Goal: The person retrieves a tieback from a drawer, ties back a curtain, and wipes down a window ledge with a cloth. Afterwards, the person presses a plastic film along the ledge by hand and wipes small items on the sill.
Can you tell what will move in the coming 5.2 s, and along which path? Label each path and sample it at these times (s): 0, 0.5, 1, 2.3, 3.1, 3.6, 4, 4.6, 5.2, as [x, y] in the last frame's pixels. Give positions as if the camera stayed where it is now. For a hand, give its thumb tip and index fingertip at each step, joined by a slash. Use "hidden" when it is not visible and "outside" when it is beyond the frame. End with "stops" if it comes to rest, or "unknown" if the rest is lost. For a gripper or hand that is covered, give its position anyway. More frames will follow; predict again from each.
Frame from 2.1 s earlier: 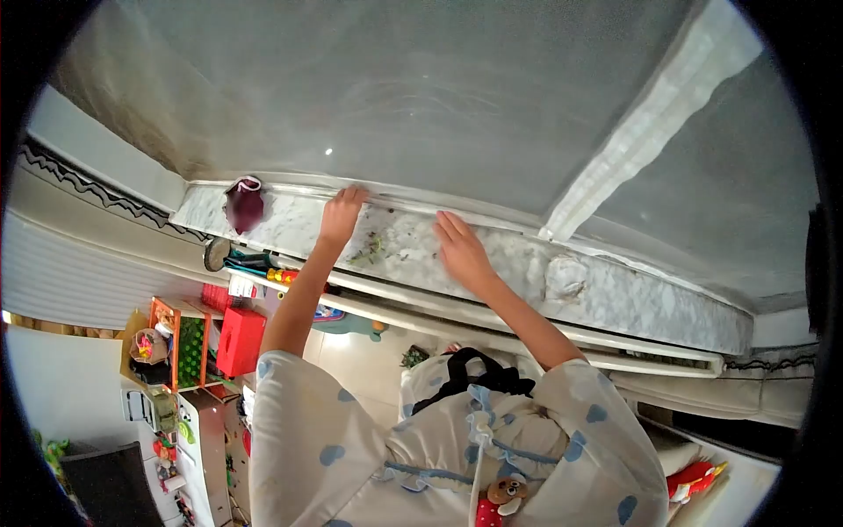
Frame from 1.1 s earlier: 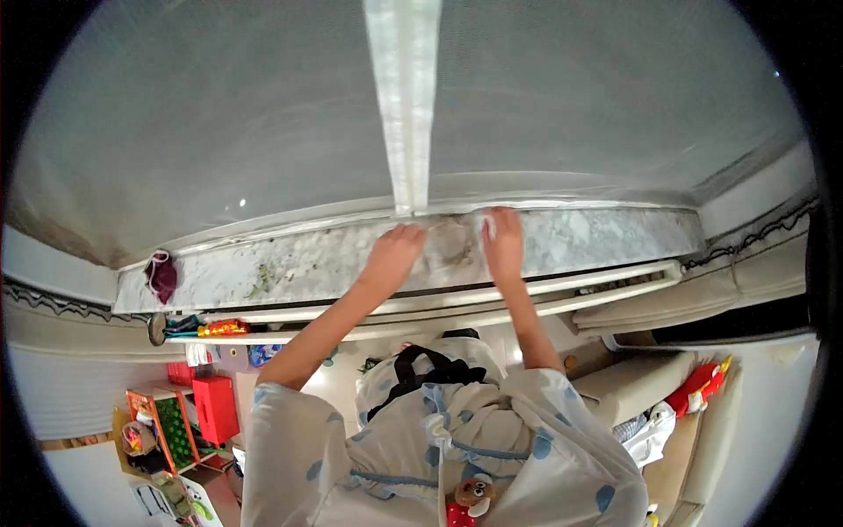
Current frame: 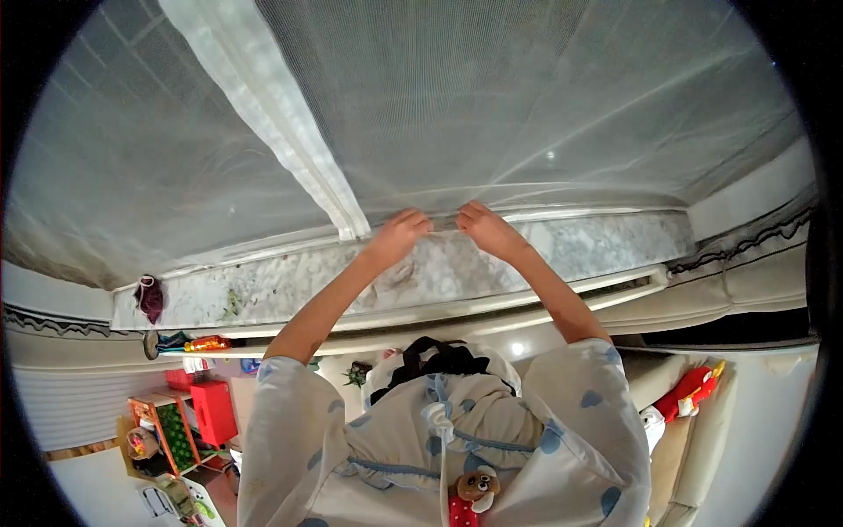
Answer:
left hand: [419, 234]/[425, 229] [417, 232]/[422, 226] [409, 236]/[418, 226] [426, 229]/[425, 224] [426, 220]/[427, 216] [446, 226]/[450, 219] [490, 217]/[493, 213] [508, 218]/[504, 209] [555, 212]/[557, 210]
right hand: [471, 231]/[466, 228] [466, 228]/[464, 221] [492, 224]/[488, 211] [459, 222]/[458, 216] [464, 223]/[460, 217] [507, 216]/[507, 210] [528, 215]/[529, 210] [539, 216]/[540, 209] [578, 212]/[581, 208]

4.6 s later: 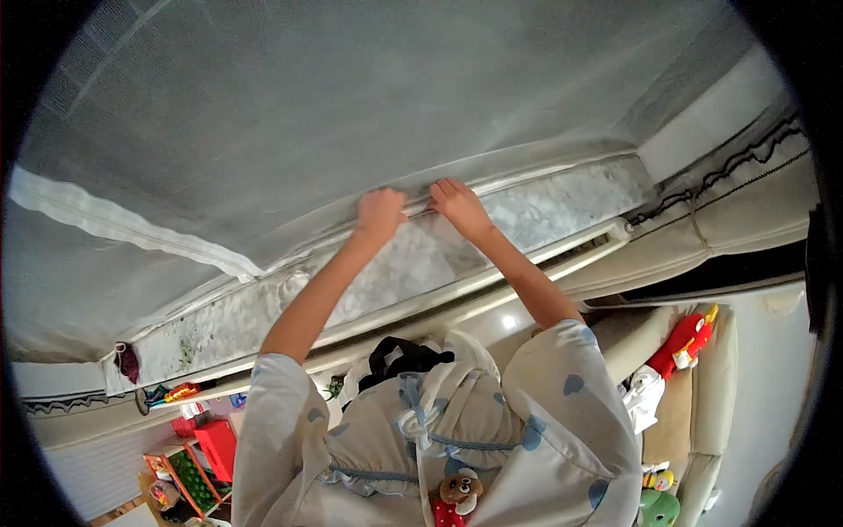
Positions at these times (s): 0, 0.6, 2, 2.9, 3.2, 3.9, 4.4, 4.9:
left hand: [403, 216]/[396, 207] [457, 194]/[459, 192] [534, 189]/[536, 183] [566, 169]/[565, 160] [565, 166]/[566, 161] stops
right hand: [437, 204]/[435, 197] [487, 187]/[490, 181] [550, 155]/[566, 159] [591, 162]/[592, 158] [594, 162]/[596, 160] [592, 163]/[591, 160] [591, 165]/[591, 163] [588, 162]/[585, 158]

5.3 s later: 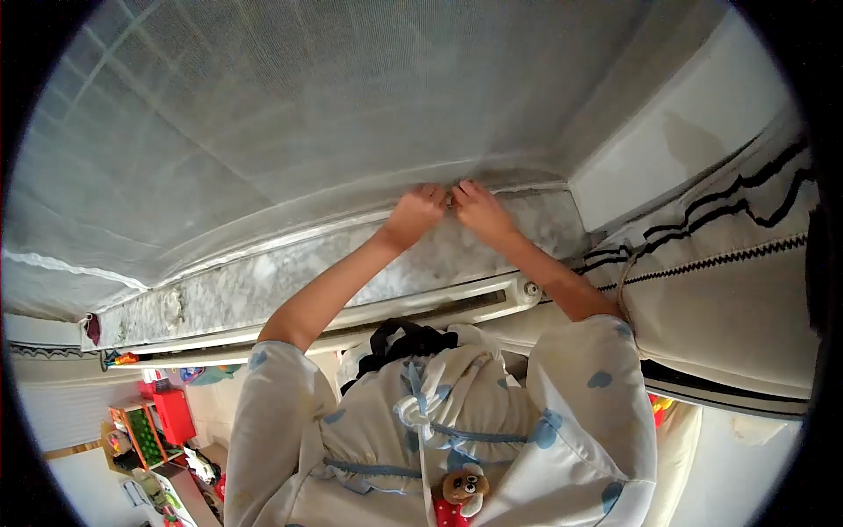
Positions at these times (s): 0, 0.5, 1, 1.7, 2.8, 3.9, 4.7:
left hand: [428, 208]/[433, 204] [425, 207]/[433, 201] [424, 205]/[431, 201] [422, 209]/[434, 202] [486, 199]/[492, 188] [495, 190]/[495, 186] [398, 213]/[406, 204]
right hand: [465, 209]/[462, 202] [464, 206]/[460, 199] [464, 204]/[459, 196] [479, 197]/[482, 190] [519, 195]/[519, 188] [507, 187]/[511, 181] [427, 206]/[423, 199]

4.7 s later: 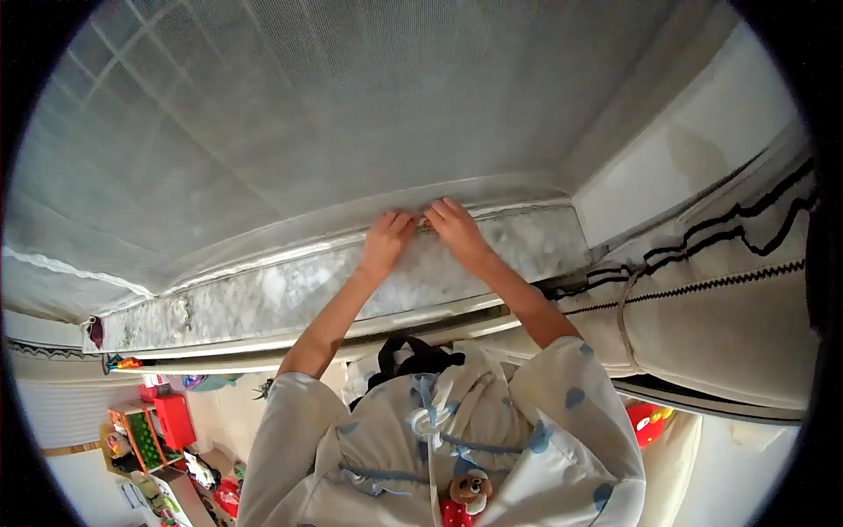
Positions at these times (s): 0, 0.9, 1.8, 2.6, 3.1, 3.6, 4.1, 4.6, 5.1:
crumpled white wiping cloth: [177, 312] [177, 312] [177, 312] [236, 292] [180, 302] [217, 288] [214, 287] [198, 301] [187, 319]
left hand: [408, 230]/[416, 221] [441, 229]/[448, 220] [298, 326]/[296, 307] [220, 393]/[221, 385] [198, 378]/[198, 369] [203, 345]/[205, 335] [198, 340]/[201, 331] [192, 334]/[194, 324] [191, 323]/[199, 311]
right hand: [436, 223]/[432, 217] [501, 226]/[499, 205] [325, 303]/[311, 287] [242, 301]/[240, 285] [190, 310]/[187, 299] [231, 296]/[229, 278] [230, 298]/[224, 279] [217, 308]/[207, 294] [203, 312]/[204, 302]

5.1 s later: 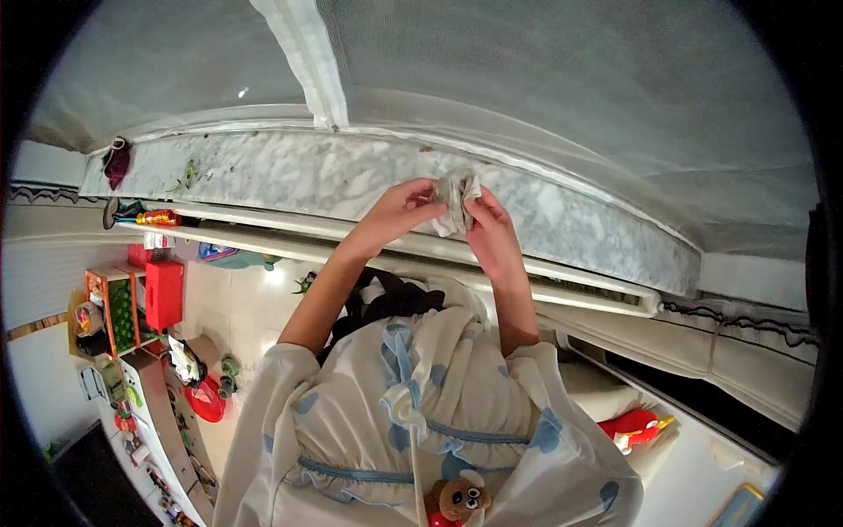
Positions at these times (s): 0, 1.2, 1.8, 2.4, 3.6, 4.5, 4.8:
crumpled white wiping cloth: [454, 202] [496, 175] [466, 168] [455, 167] [525, 191] [374, 153] [344, 185]
left hand: [444, 208]/[446, 192] [421, 209]/[437, 201] [426, 210]/[440, 196] [424, 207]/[438, 195] [368, 198]/[388, 187] [335, 199]/[347, 183] [316, 184]/[325, 165]
right hand: [469, 200]/[463, 183] [488, 179]/[491, 175] [470, 183]/[469, 165] [467, 187]/[457, 162] [509, 194]/[509, 184] [375, 163]/[373, 150] [368, 185]/[353, 168]

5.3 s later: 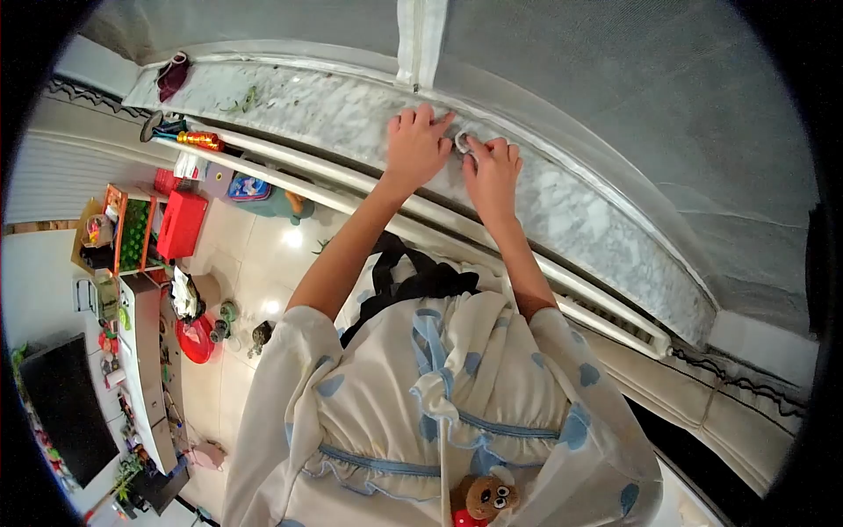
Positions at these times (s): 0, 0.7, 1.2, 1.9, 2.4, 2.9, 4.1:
crumpled white wiping cloth: [465, 142] [469, 140] [472, 133] [456, 120] [351, 89] [462, 165] [298, 76]
left hand: [442, 138]/[454, 115] [440, 136]/[441, 110] [420, 109]/[434, 107] [403, 119]/[428, 112] [314, 114]/[326, 101] [317, 129]/[329, 119] [270, 171]/[278, 161]
right hand: [468, 160]/[469, 142] [472, 155]/[473, 138] [472, 149]/[474, 131] [448, 136]/[452, 121] [359, 109]/[354, 93] [454, 176]/[459, 160] [296, 85]/[297, 80]

